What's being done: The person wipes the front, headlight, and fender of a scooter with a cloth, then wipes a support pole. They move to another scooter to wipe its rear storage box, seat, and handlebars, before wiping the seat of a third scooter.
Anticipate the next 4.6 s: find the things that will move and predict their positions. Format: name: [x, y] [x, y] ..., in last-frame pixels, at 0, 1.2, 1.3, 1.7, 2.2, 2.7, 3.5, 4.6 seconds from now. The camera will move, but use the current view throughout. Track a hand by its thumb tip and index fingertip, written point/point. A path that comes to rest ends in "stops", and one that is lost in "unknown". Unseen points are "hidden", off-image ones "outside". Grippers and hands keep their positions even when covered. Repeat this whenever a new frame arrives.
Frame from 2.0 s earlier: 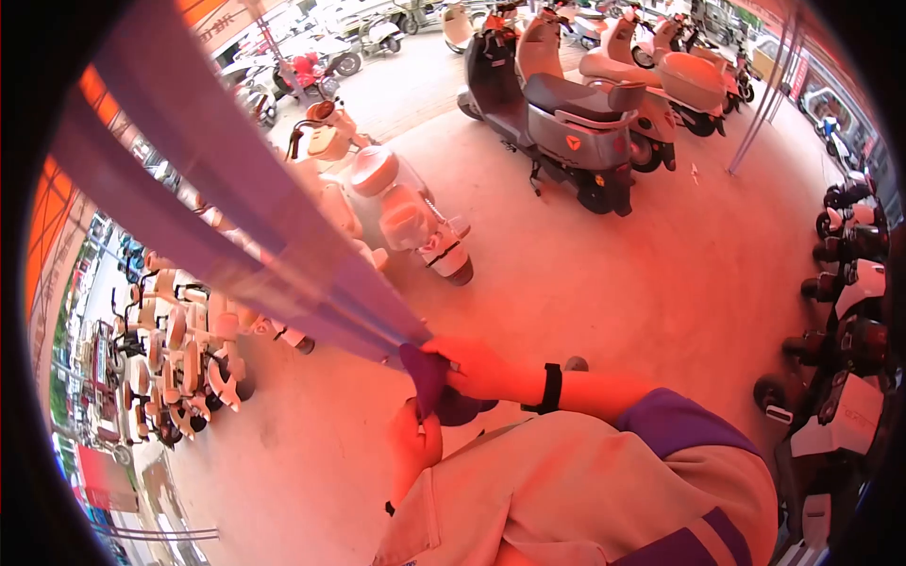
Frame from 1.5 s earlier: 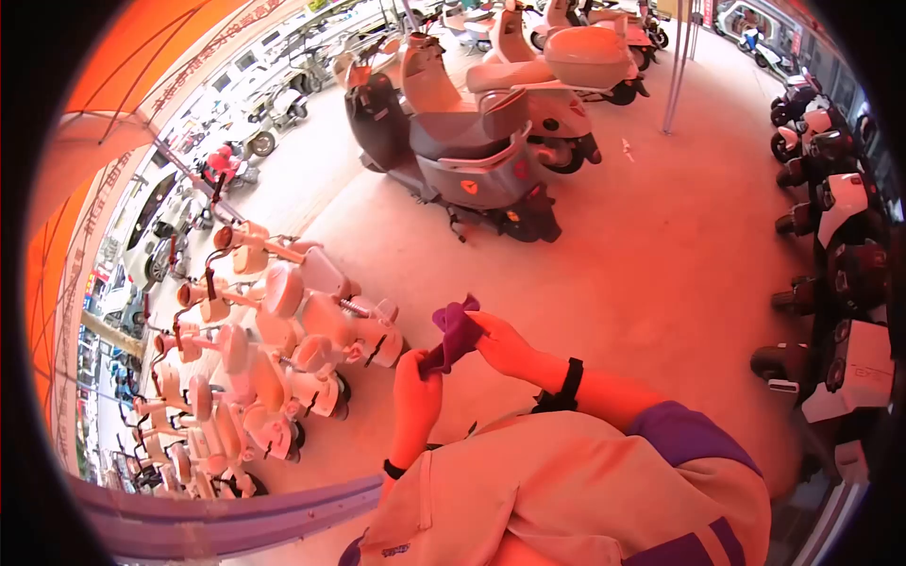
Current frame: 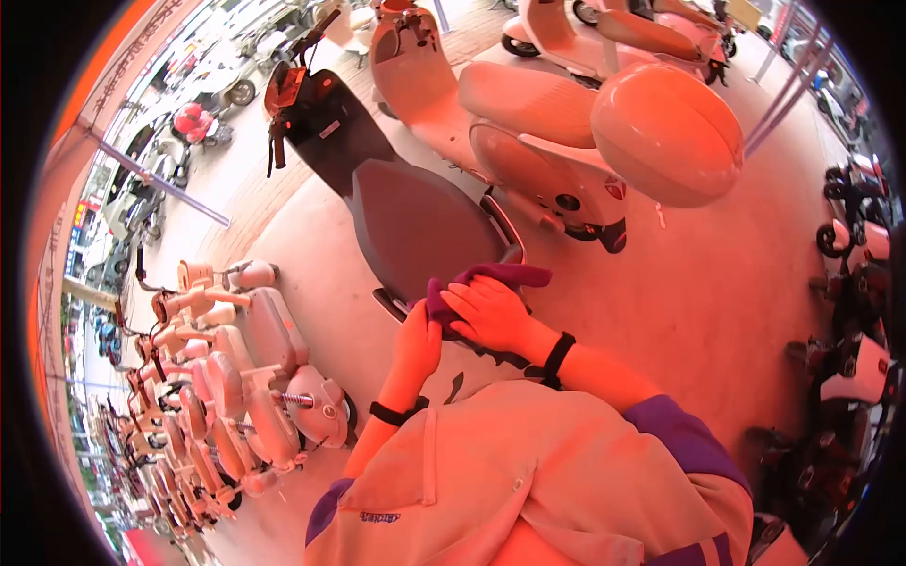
purple cleaning cloth: [474, 283] [477, 271] [475, 268] [457, 302] [489, 277] [453, 337] [491, 249] [471, 261]
left hand: [438, 316]/[435, 294] [472, 301]/[456, 267] [474, 300]/[465, 277] [385, 336]/[395, 332] [470, 312]/[466, 292] [438, 359]/[439, 343] [497, 262]/[490, 272] [481, 285]/[471, 283]
right hand: [455, 325]/[446, 294] [471, 285]/[487, 272] [469, 279]/[485, 269] [400, 341]/[414, 327] [489, 283]/[502, 261] [480, 346]/[476, 340] [501, 254]/[498, 254] [488, 273]/[481, 265]

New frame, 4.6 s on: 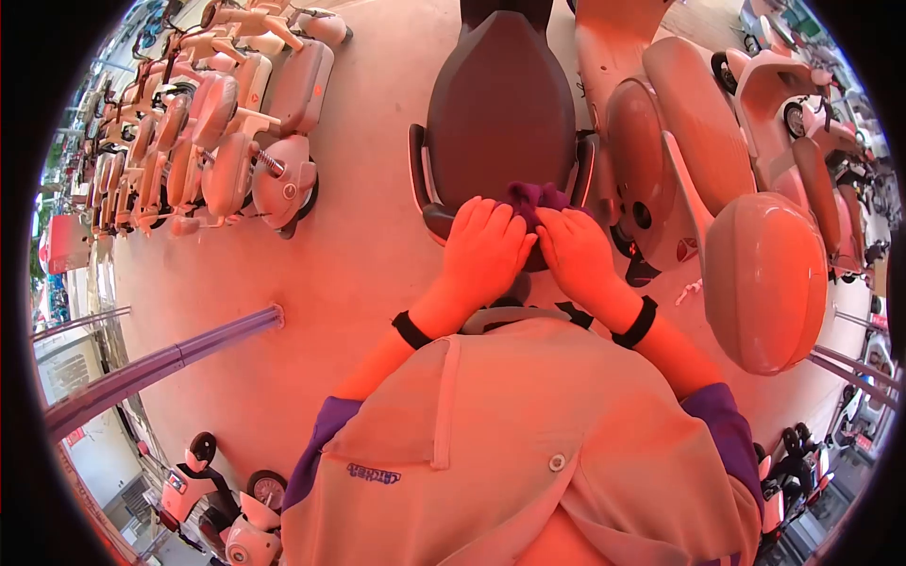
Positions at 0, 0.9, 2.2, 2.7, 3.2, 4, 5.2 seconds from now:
purple cleaning cloth: [535, 205] [470, 228] [487, 122] [498, 55] [495, 59] [541, 106] [487, 90]
left hand: [522, 236]/[514, 225] [455, 200]/[454, 197] [450, 149]/[465, 133] [468, 69]/[476, 59] [456, 75]/[468, 68] [512, 110]/[516, 104] [435, 108]/[438, 103]
right hand: [539, 232]/[541, 219] [476, 206]/[479, 195] [496, 155]/[489, 134] [524, 75]/[516, 57] [532, 56]/[523, 46] [575, 144]/[565, 120] [537, 113]/[529, 101]

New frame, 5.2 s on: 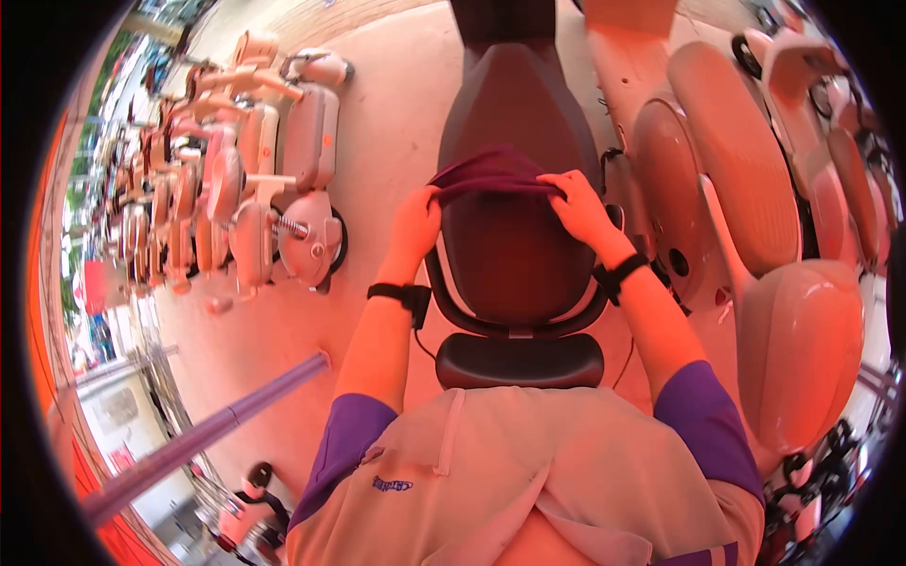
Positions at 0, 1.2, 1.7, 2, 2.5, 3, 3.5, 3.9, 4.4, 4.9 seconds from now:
purple cleaning cloth: [493, 175] [511, 274] [710, 453] [815, 474] [822, 438] [834, 426] [840, 419] stops
left hand: [438, 206]/[441, 196] [409, 278]/[413, 260] [622, 488]/[636, 467] [788, 471]/[804, 452] [794, 449]/[816, 435] [804, 453]/[826, 436] [811, 446]/[834, 425] [819, 440]/[840, 421] stops
right hand: [553, 198]/[543, 183] [588, 287]/[576, 266] [775, 414]/[784, 405] [825, 486]/[835, 482] [801, 457]/[823, 452] [826, 439]/[840, 428] [821, 439]/[841, 425] [835, 425]/[855, 409] stops

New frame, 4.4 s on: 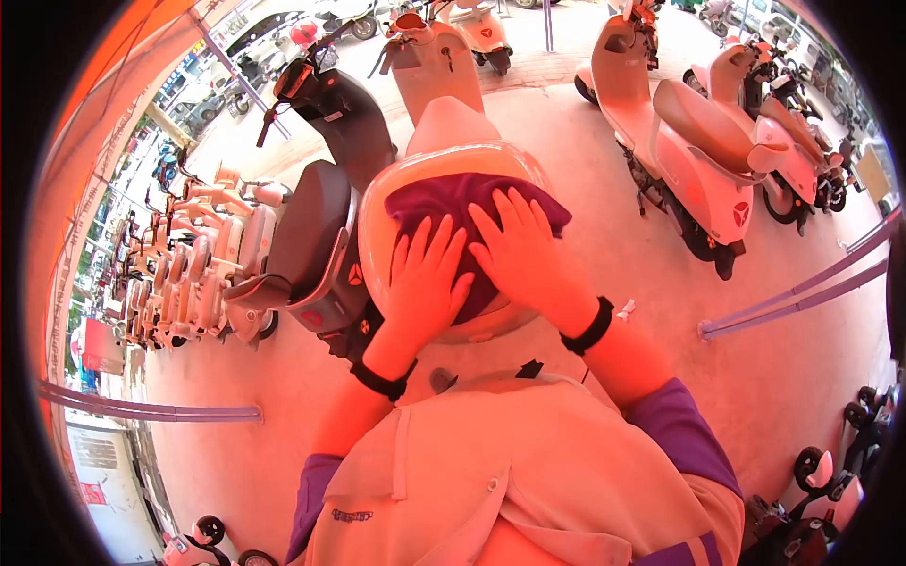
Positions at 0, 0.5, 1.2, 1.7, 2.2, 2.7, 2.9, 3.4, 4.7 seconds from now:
purple cleaning cloth: [467, 219] [458, 223] [418, 249] [378, 200] [347, 225] [382, 185] [393, 191] [461, 222] [525, 190]
left hand: [463, 278]/[460, 230] [459, 274]/[446, 230] [425, 309]/[409, 270] [368, 223]/[360, 191] [365, 257]/[351, 232] [375, 208]/[367, 180] [388, 232]/[377, 195] [469, 293]/[469, 249] [543, 261]/[530, 211]
right hand: [479, 249]/[479, 207] [475, 258]/[473, 216] [456, 288]/[433, 257] [397, 194]/[390, 168] [349, 235]/[341, 221] [405, 187]/[401, 160] [420, 206]/[418, 176] [490, 273]/[487, 229] [538, 222]/[533, 191]

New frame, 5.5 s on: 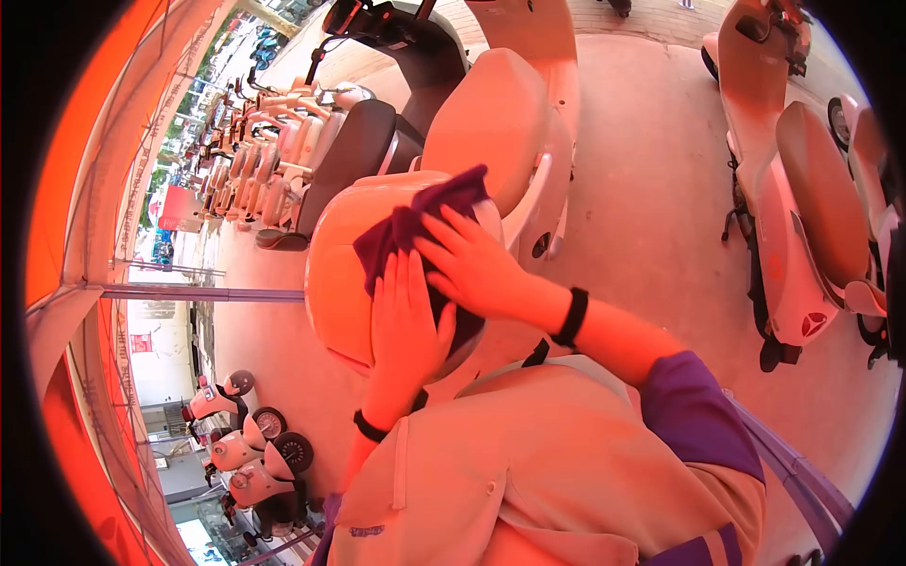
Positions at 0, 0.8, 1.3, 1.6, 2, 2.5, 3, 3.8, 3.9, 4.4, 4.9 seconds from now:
purple cleaning cloth: [422, 238] [486, 247] [435, 311] [391, 283] [370, 334] [365, 339] [403, 343] [496, 288] [495, 271] [399, 304] [452, 276]
left hand: [447, 307]/[414, 253] [496, 300]/[486, 254] [424, 356]/[407, 324] [420, 331]/[382, 300] [382, 374]/[350, 348] [381, 378]/[358, 357] [411, 392]/[411, 380] [481, 354]/[484, 328] [478, 348]/[481, 319] [434, 370]/[416, 346] [459, 357]/[451, 319]
right hand: [434, 280]/[424, 237] [486, 247]/[500, 230] [459, 335]/[455, 292] [411, 285]/[404, 250] [383, 348]/[373, 313] [380, 381]/[357, 369] [416, 401]/[399, 389] [495, 296]/[505, 270] [494, 273]/[506, 247] [422, 362]/[408, 320] [469, 289]/[476, 262]

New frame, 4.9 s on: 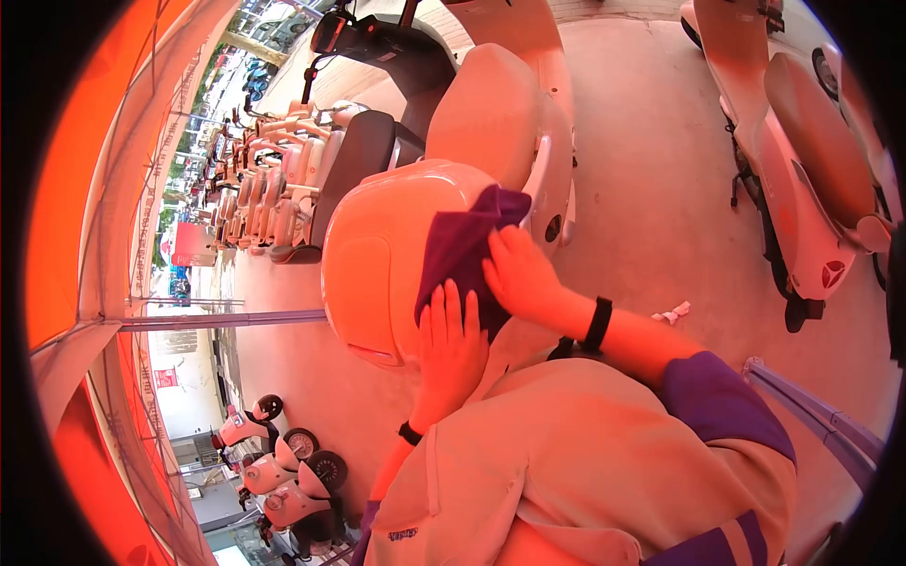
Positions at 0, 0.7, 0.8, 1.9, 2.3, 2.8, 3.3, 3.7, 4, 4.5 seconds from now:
purple cleaning cloth: [464, 252] [423, 293] [418, 304] [342, 337] [384, 340] [398, 350] [487, 290] [512, 262] [484, 278] [442, 263]
left hand: [481, 335]/[468, 294] [454, 357]/[424, 333] [452, 368]/[427, 351] [377, 355]/[349, 336] [415, 361]/[401, 346] [417, 362]/[408, 351] [520, 368]/[509, 337] [544, 317]/[520, 283] [516, 339]/[496, 306] [468, 333]/[461, 310]
right hand: [483, 263]/[487, 236] [437, 323]/[421, 291] [433, 347]/[411, 328] [349, 372]/[328, 358] [380, 380]/[363, 372] [404, 391]/[392, 385] [498, 315]/[480, 288] [521, 255]/[518, 229] [497, 275]/[491, 234] [474, 263]/[456, 227]

